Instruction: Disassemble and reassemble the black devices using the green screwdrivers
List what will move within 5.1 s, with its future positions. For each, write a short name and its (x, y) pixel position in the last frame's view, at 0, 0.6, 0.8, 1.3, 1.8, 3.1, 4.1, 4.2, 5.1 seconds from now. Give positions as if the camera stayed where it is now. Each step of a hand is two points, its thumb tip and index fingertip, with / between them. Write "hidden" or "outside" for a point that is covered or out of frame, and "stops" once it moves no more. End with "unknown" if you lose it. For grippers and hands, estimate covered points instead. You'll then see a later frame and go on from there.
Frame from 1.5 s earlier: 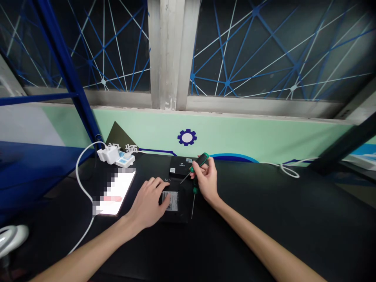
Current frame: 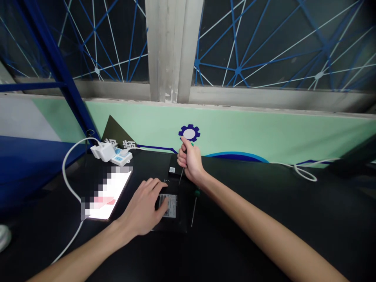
large green-and-black screwdriver: (185, 165) (186, 163) (186, 163) (182, 166) (186, 163) (190, 164) (189, 195) (189, 199) (198, 231)
right hand: (182, 134)/(188, 150) (188, 140)/(189, 147) (187, 143)/(187, 148) (181, 147)/(181, 153) (187, 144)/(187, 150) (187, 136)/(188, 147) (180, 174)/(192, 178) (181, 176)/(191, 179) (200, 186)/(197, 180)

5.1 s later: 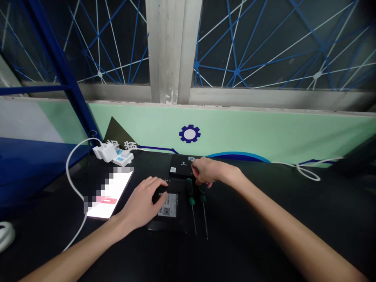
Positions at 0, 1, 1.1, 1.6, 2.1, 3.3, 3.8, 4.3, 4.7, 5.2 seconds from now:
small green-and-black screwdriver: (203, 200) (200, 207) stops
black device cover with white label: (169, 207) (165, 207) (165, 207) (164, 206) (178, 177) (185, 168) stops
green circuit board: hidden hidden hidden hidden (167, 210) (165, 210) (166, 210) (167, 206) (168, 204) (167, 201)
left hand: (165, 191)/(168, 188) (149, 184)/(156, 185) (149, 185)/(156, 185) (147, 184)/(155, 185) (149, 186)/(153, 188) (150, 185)/(150, 191) stops
right hand: (201, 185)/(199, 179) (182, 233)/(172, 194) (182, 235)/(169, 193) (181, 238)/(168, 193) (184, 200)/(184, 172) (180, 201)/(176, 194) (180, 201)/(176, 195) (184, 199)/(181, 199) (183, 198)/(187, 199) (181, 197)/(186, 197)

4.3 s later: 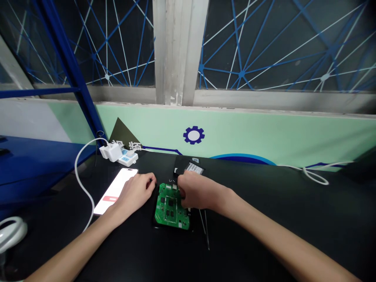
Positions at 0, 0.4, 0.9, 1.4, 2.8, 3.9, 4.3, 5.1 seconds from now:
green circuit board: (172, 206) (173, 203) (172, 201) (183, 187) (188, 181) (170, 204) stops
right hand: (188, 199)/(186, 199) (188, 198)/(192, 199) (186, 197)/(191, 197) (186, 190)/(187, 188) (188, 182)/(191, 181) (184, 201)/(184, 201) (186, 202)/(187, 202) (187, 181)/(194, 160)

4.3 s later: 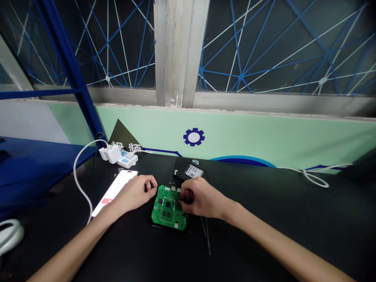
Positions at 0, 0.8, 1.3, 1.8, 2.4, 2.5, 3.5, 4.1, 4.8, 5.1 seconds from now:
black device cover with white label: (191, 172) (190, 173) (189, 173) (173, 196) (168, 203) stops
right hand: (186, 205)/(187, 205) (187, 183)/(194, 162) (185, 185)/(191, 167) (173, 225)/(173, 187) (168, 239)/(167, 194) (168, 239)/(167, 194) (175, 237)/(173, 200) (175, 237)/(176, 203) (174, 236)/(178, 204) (180, 233)/(175, 203)

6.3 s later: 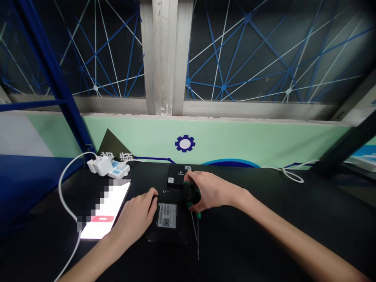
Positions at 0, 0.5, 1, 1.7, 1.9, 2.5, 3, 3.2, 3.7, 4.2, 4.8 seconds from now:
large green-and-black screwdriver: (190, 204) (184, 190) (186, 189) (185, 200) (183, 204) (189, 210) (192, 211) stops
small green-and-black screwdriver: (199, 215) (199, 215) (199, 215) (199, 215) (199, 215) (199, 215) (199, 215) (199, 215) (200, 203) (197, 183) (191, 189)
right hand: (193, 212)/(188, 186) (185, 196)/(183, 171) (185, 193)/(190, 171) (184, 205)/(186, 179) (183, 210)/(183, 184) (186, 199)/(181, 188) (190, 193)/(185, 191) (192, 193)/(187, 188) (197, 187)/(192, 180) (205, 172)/(213, 173) (194, 178)/(196, 180)

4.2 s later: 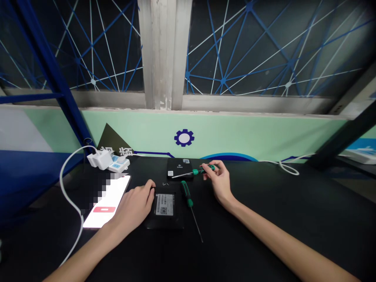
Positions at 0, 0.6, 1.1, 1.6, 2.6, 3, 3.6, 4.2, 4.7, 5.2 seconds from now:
small green-and-black screwdriver: (196, 172) (188, 177) (185, 179) (188, 177) (188, 182) (188, 183) (188, 183) (185, 183) (180, 185) (180, 185)
tiny metal screw: (164, 185) (164, 185) (164, 185) (165, 183) (164, 195) (164, 195) (163, 195) (160, 194) (157, 194) (155, 193)
left hand: (152, 188)/(154, 190) (153, 189)/(154, 190) (153, 189)/(154, 190) (153, 188)/(153, 187) (161, 198)/(163, 198) (162, 197)/(163, 200) (162, 196)/(163, 198) (150, 189)/(153, 190) (157, 188)/(153, 190) (156, 185)/(152, 192)
right hand: (203, 164)/(211, 166) (193, 171)/(195, 172) (191, 173)/(191, 174) (194, 170)/(195, 171) (192, 172)/(194, 174) (193, 172)/(194, 174) (192, 172)/(194, 174) (191, 175)/(191, 175) (187, 181)/(186, 178) (187, 180)/(186, 177)

